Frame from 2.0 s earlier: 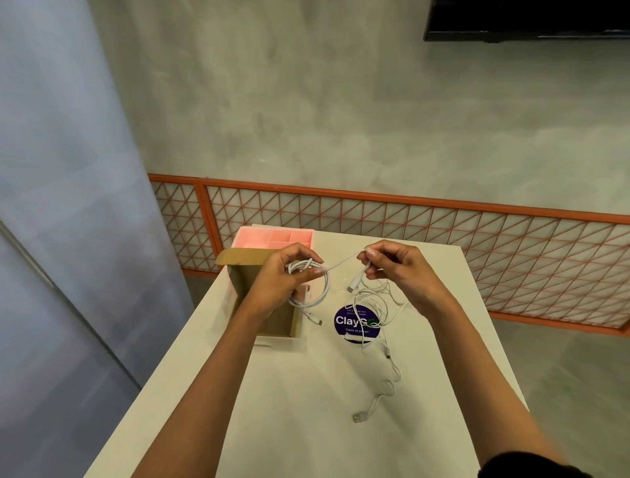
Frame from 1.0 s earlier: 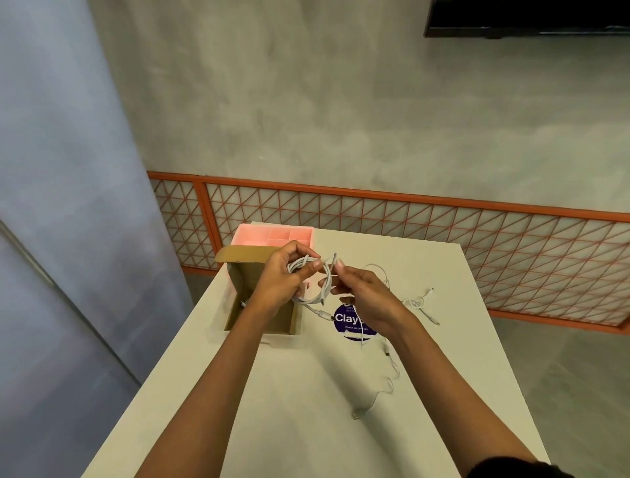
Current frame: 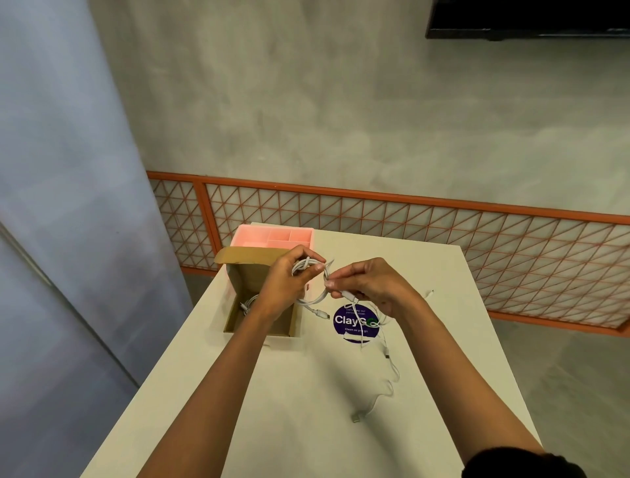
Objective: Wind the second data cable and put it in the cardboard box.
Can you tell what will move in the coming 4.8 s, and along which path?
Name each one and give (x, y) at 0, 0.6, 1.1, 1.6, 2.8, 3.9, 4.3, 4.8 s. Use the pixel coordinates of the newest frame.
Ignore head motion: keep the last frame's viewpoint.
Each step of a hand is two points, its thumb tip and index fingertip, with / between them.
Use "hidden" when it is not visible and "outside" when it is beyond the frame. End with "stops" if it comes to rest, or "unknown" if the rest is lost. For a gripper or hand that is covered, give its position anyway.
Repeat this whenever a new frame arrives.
thick white data cable: (313, 280) (313, 276) (315, 282) (315, 279) (316, 272) (334, 253) (337, 256) (333, 252)
left hand: (323, 264)/(321, 262) (319, 258)/(318, 254) (322, 266)/(319, 265) (333, 271)/(331, 262) (336, 262)/(330, 253) (331, 245)/(324, 235) (331, 259)/(324, 260) (322, 250)/(322, 248)
right hand: (328, 286)/(328, 281) (333, 291)/(325, 289) (357, 280)/(349, 284) (353, 268)/(351, 276) (330, 273)/(323, 276) (340, 275)/(331, 273) (357, 263)/(371, 257) (355, 278)/(357, 273)

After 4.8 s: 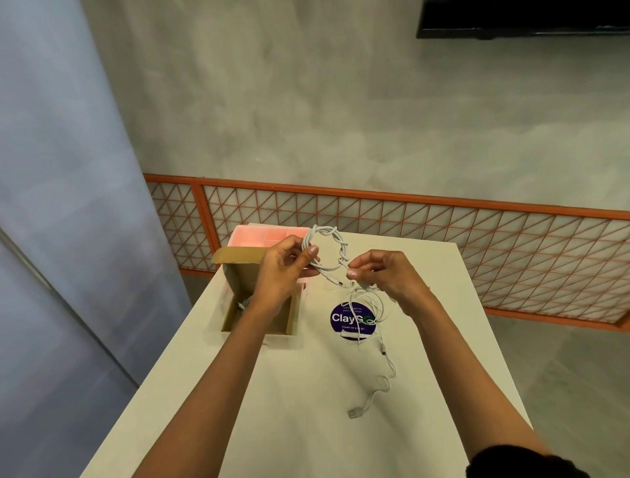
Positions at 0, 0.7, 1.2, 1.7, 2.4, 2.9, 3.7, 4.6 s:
thick white data cable: (326, 249) (331, 254) (330, 250) (337, 258) (324, 255) (324, 255) (331, 268) (306, 308)
left hand: (314, 248)/(315, 245) (322, 254)/(318, 251) (322, 250)/(314, 244) (332, 263)/(323, 258) (314, 254)/(310, 252) (314, 254)/(312, 251) (322, 272)/(319, 268) (292, 301)/(292, 302)
right hand: (347, 275)/(350, 270) (337, 263)/(350, 257) (331, 261)/(333, 280) (335, 272)/(334, 263) (331, 261)/(331, 257) (335, 252)/(332, 253) (337, 263)/(335, 263) (316, 301)/(318, 302)

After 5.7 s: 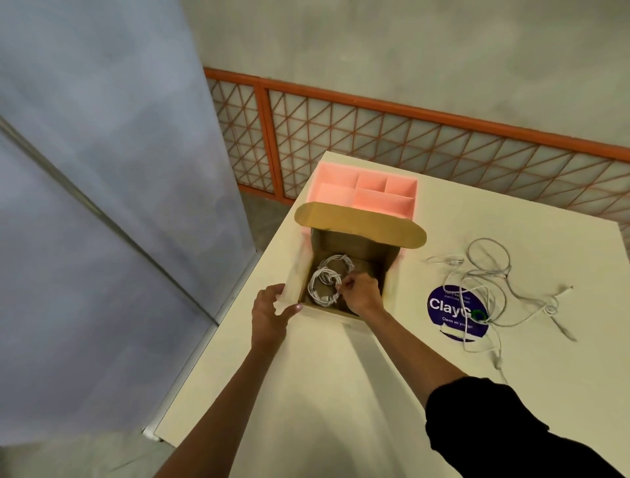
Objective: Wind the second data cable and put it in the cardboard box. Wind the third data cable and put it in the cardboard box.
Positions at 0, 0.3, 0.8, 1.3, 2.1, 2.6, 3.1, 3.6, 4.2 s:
thin white data cable: (487, 320) (487, 320) (487, 320) (487, 320) (497, 320) (516, 300) (486, 319) (462, 321) (482, 296)
left hand: (301, 303)/(287, 287) (301, 304)/(285, 288) (358, 307)/(356, 297) (468, 412)/(466, 412) (478, 381)/(473, 353) (461, 298)/(455, 279) (483, 299)/(485, 286) (530, 338)/(514, 345) (495, 349)/(489, 378)
right hand: (336, 284)/(339, 287) (338, 290)/(338, 294) (419, 329)/(410, 327) (528, 411)/(498, 392) (554, 350)/(548, 345) outside (553, 364)/(558, 349) (515, 340)/(510, 312) (569, 290)/(557, 279)

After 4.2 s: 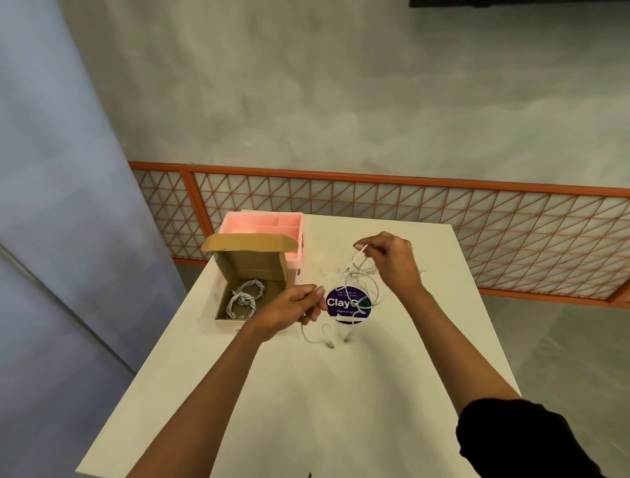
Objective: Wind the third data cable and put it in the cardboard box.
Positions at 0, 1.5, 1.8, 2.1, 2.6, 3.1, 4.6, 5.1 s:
thin white data cable: (345, 278) (348, 279) (330, 281) (312, 284) (334, 287) (331, 278) (304, 292) (322, 284)
left hand: (324, 290)/(327, 311) (281, 275)/(293, 292) (262, 256)/(284, 256) (251, 249)/(274, 237) (291, 267)/(311, 278) (303, 266)/(313, 286) (298, 258)/(307, 249) (313, 273)/(340, 282)
right hand: (362, 247)/(357, 243) (335, 249)/(331, 270) (319, 274)/(325, 290) (309, 287)/(310, 302) (304, 268)/(314, 286) (315, 258)/(318, 274) (305, 287)/(317, 307) (322, 256)/(327, 265)

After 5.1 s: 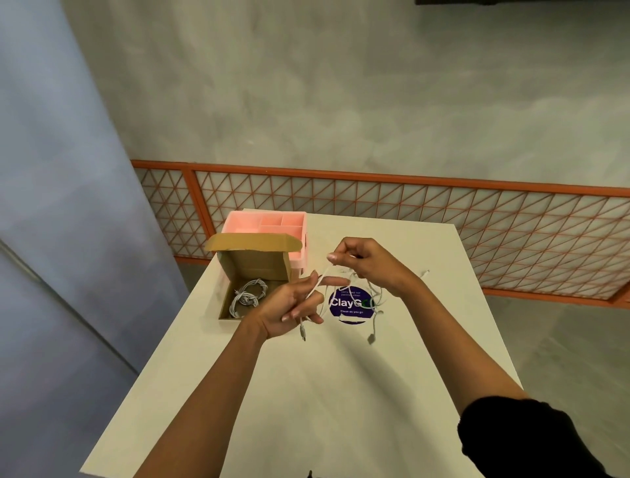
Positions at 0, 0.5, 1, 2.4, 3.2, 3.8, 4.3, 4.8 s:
thin white data cable: (327, 284) (322, 291) (322, 288) (320, 288) (305, 285) (297, 304) (309, 309) (306, 301)
left hand: (319, 273)/(346, 283) (312, 268)/(309, 287) (313, 264)/(309, 282) (306, 265)/(303, 289) (281, 261)/(303, 250) (299, 273)/(309, 268) (310, 295)/(330, 302) (303, 278)/(302, 295)
right hand: (327, 256)/(332, 265) (327, 277)/(325, 289) (334, 270)/(320, 277) (330, 264)/(334, 286) (324, 293)/(323, 311) (313, 314)/(323, 325) (325, 285)/(327, 293) (316, 283)/(318, 300)

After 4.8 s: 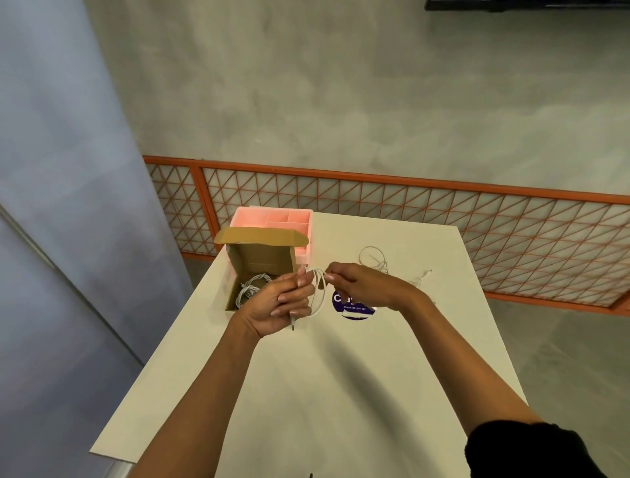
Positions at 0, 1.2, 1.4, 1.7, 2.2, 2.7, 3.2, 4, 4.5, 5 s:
thin white data cable: (314, 291) (333, 268) (325, 266) (318, 269) (337, 284) (329, 282) (326, 275) (320, 275) (321, 286) (324, 283)
left hand: (312, 268)/(311, 285) (317, 258)/(322, 270) (311, 252)/(317, 253) (304, 251)/(312, 251) (330, 265)/(328, 280) (320, 262)/(320, 273) (316, 257)/(319, 267) (311, 251)/(321, 268) (316, 260)/(321, 278) (318, 262)/(324, 265)
right hand: (324, 275)/(325, 291) (338, 245)/(348, 267) (337, 255)/(334, 267) (347, 280)/(346, 282) (352, 255)/(347, 255) (330, 265)/(326, 270) (323, 282)/(330, 270) (332, 263)/(334, 267) (344, 274)/(313, 269) (343, 253)/(333, 264)

